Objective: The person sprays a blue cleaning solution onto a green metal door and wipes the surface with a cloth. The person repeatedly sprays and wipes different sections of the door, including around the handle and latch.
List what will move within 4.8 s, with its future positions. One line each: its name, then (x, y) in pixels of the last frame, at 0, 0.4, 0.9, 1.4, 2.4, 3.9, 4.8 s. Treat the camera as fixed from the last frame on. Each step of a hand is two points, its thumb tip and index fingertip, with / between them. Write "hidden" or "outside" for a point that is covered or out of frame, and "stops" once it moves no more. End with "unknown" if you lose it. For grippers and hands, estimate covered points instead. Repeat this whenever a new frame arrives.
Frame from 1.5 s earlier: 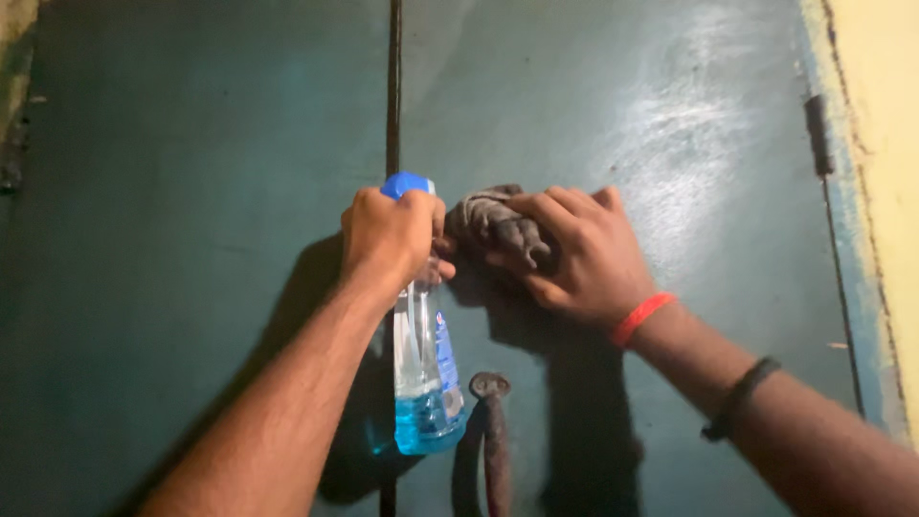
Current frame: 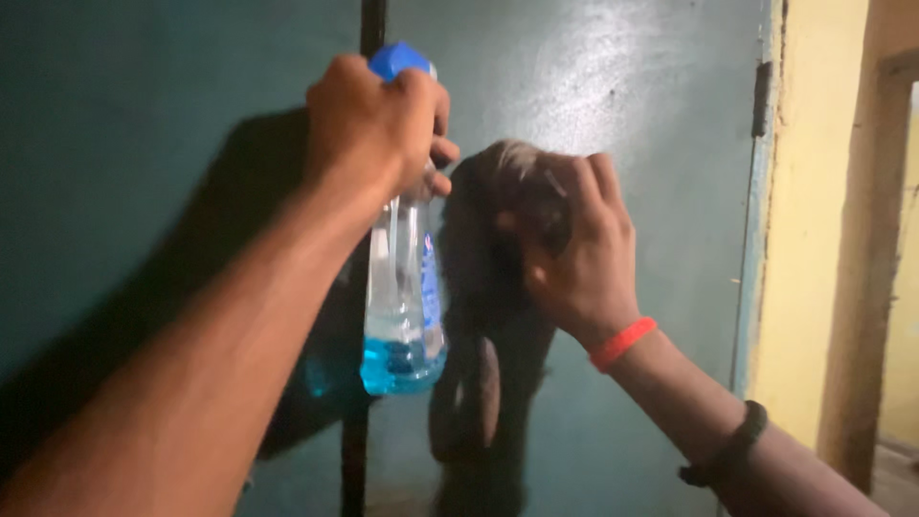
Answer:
clear spray bottle with blue nozzle: (404, 237) (405, 246) (396, 280) (417, 299) (398, 300) (408, 300) (408, 308)
gray cleaning cloth: (526, 190) (550, 113) (573, 160) (557, 252) (539, 243) (619, 117) (552, 348)
left hand: (421, 104)/(443, 125) (421, 91)/(415, 121) (443, 158)/(440, 168) (447, 178)/(445, 196) (438, 180)/(429, 191) (439, 172)/(438, 190) (445, 175)/(441, 195)
right hand: (512, 211)/(537, 161) (580, 146)/(566, 94) (592, 197)/(566, 171) (593, 300)/(556, 276) (549, 295)/(533, 242) (593, 141)/(630, 93) (571, 400)/(554, 335)

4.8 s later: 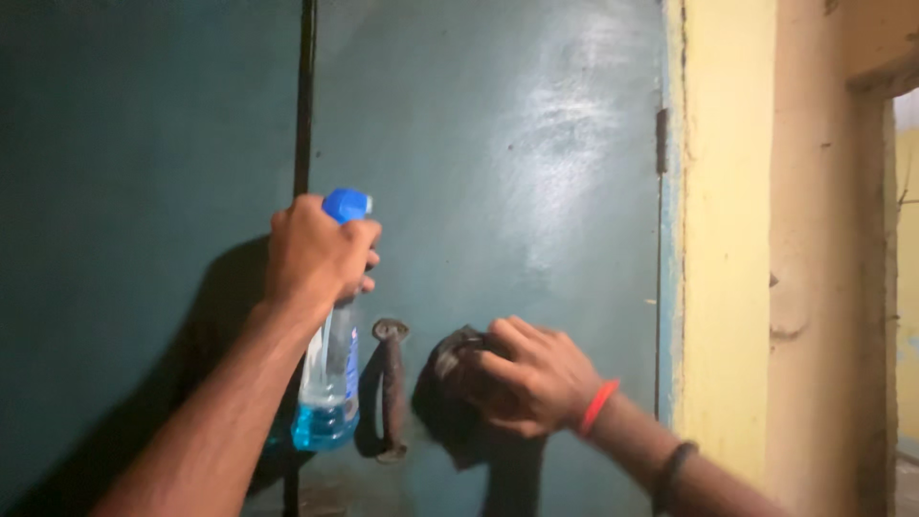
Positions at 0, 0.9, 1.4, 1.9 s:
clear spray bottle with blue nozzle: (335, 330) (325, 330) (438, 295) (457, 282)
gray cleaning cloth: (468, 365) (564, 194) (543, 400) (568, 268)
left hand: (362, 226)/(365, 241) (367, 224)/(365, 242) (474, 207)/(469, 212) (481, 197)/(481, 203)
right hand: (486, 411)/(467, 353) (572, 225)/(567, 182) (577, 413)/(555, 408) (579, 300)/(569, 256)

